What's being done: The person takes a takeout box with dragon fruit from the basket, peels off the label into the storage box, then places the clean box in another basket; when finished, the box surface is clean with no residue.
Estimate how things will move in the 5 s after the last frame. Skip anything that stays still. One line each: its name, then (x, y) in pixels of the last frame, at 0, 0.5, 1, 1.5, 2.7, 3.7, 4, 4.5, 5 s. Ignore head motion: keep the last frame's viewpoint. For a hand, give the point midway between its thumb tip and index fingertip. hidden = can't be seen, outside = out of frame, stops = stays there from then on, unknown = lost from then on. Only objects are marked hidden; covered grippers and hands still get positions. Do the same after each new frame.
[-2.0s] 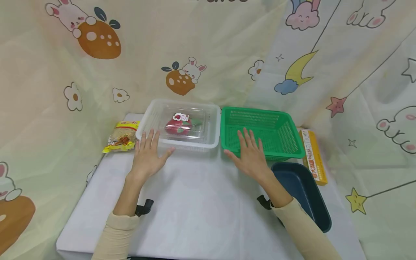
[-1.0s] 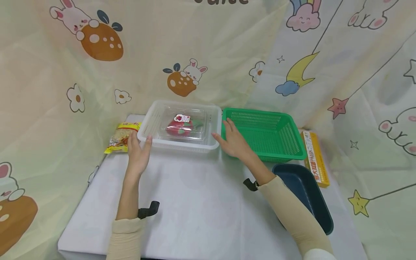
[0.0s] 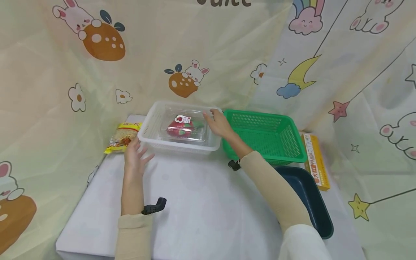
clear plastic takeout box with dragon fruit: (185, 125) (185, 125) (185, 125) (185, 125) (182, 123) (186, 118) (190, 118) (197, 125) (203, 135)
white and red fruit label: (183, 119) (183, 119) (183, 118) (182, 119) (178, 115) (184, 109) (188, 109) (196, 116) (202, 128)
left hand: (136, 136) (140, 141) (147, 138) stops
right hand: (208, 110) (208, 106) (205, 112) (203, 121) (203, 117) (208, 113) (212, 116) (220, 124) (228, 136)

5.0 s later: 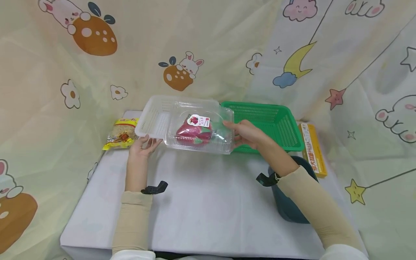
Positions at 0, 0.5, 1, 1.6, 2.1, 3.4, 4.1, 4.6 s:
clear plastic takeout box with dragon fruit: (200, 128) (204, 139) (206, 154) (207, 166) stops
white and red fruit label: (198, 121) (203, 132) (205, 147) (205, 160) (206, 163) stops
left hand: (146, 134) (146, 133) (145, 133) (145, 133) (145, 133) (145, 137) (161, 139) (171, 148)
right hand: (225, 128) (230, 141) (234, 154) (233, 165) (232, 169) (238, 156) (224, 149) (209, 149)

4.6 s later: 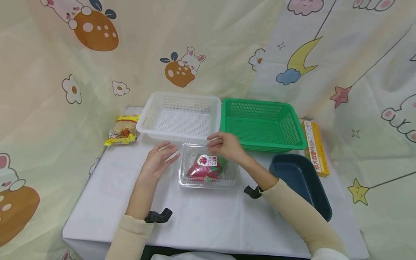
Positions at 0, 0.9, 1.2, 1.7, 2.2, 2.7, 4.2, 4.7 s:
left hand: (172, 145) (181, 156) stops
right hand: (210, 146) (200, 152) stops

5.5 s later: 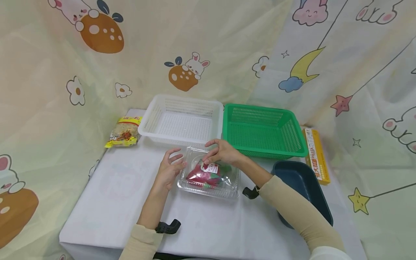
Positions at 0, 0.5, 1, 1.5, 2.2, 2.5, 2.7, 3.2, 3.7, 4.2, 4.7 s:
white and red fruit label: (209, 168) (210, 166) (212, 164) (208, 153) (213, 147) (221, 145) (226, 143) (244, 143) (263, 145) (279, 152) (289, 164)
right hand: (206, 154) (207, 152) (209, 149) (207, 138) (216, 133) (225, 131) (232, 131) (252, 129) (271, 133) (287, 143) (296, 156)

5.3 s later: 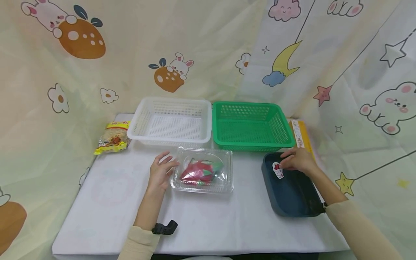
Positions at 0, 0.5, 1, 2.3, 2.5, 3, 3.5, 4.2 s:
right hand: (283, 161) (282, 167) (280, 168) (274, 152) (265, 149) (244, 153) (231, 166) (230, 171)

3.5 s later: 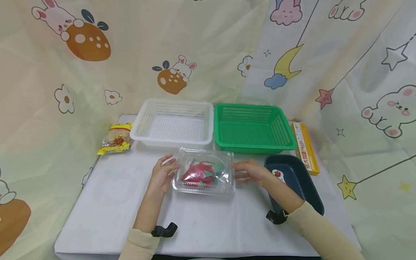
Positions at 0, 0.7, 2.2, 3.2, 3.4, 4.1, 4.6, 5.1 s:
clear plastic takeout box with dragon fruit: (203, 172) (203, 174) (228, 138) (245, 119) (247, 118) (252, 117) (252, 122) (250, 125)
left hand: (175, 160) (174, 162) (193, 126) (217, 105) (220, 103) (229, 106) (230, 109) (229, 111)
right hand: (232, 167) (231, 172) (260, 134) (274, 113) (276, 111) (277, 114) (274, 118) (271, 121)

